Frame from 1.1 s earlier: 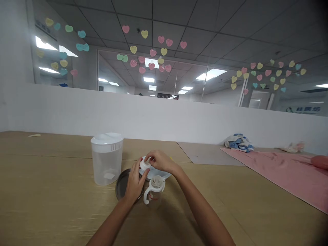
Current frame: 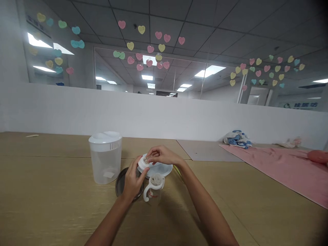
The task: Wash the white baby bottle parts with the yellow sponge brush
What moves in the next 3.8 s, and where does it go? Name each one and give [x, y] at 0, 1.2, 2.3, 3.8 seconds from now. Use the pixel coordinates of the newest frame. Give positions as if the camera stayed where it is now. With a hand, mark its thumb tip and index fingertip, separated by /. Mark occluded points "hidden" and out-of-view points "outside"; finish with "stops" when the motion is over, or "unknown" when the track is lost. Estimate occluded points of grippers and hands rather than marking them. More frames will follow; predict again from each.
white bottle collar with clear nipple: [145, 162] [158, 174] stops
left hand: [146, 168]/[142, 156] [158, 187]/[154, 163] [159, 185]/[154, 165] [134, 173]/[133, 162]
right hand: [149, 160]/[148, 158] [162, 170]/[153, 171] [156, 170]/[156, 172] [153, 184]/[152, 167]

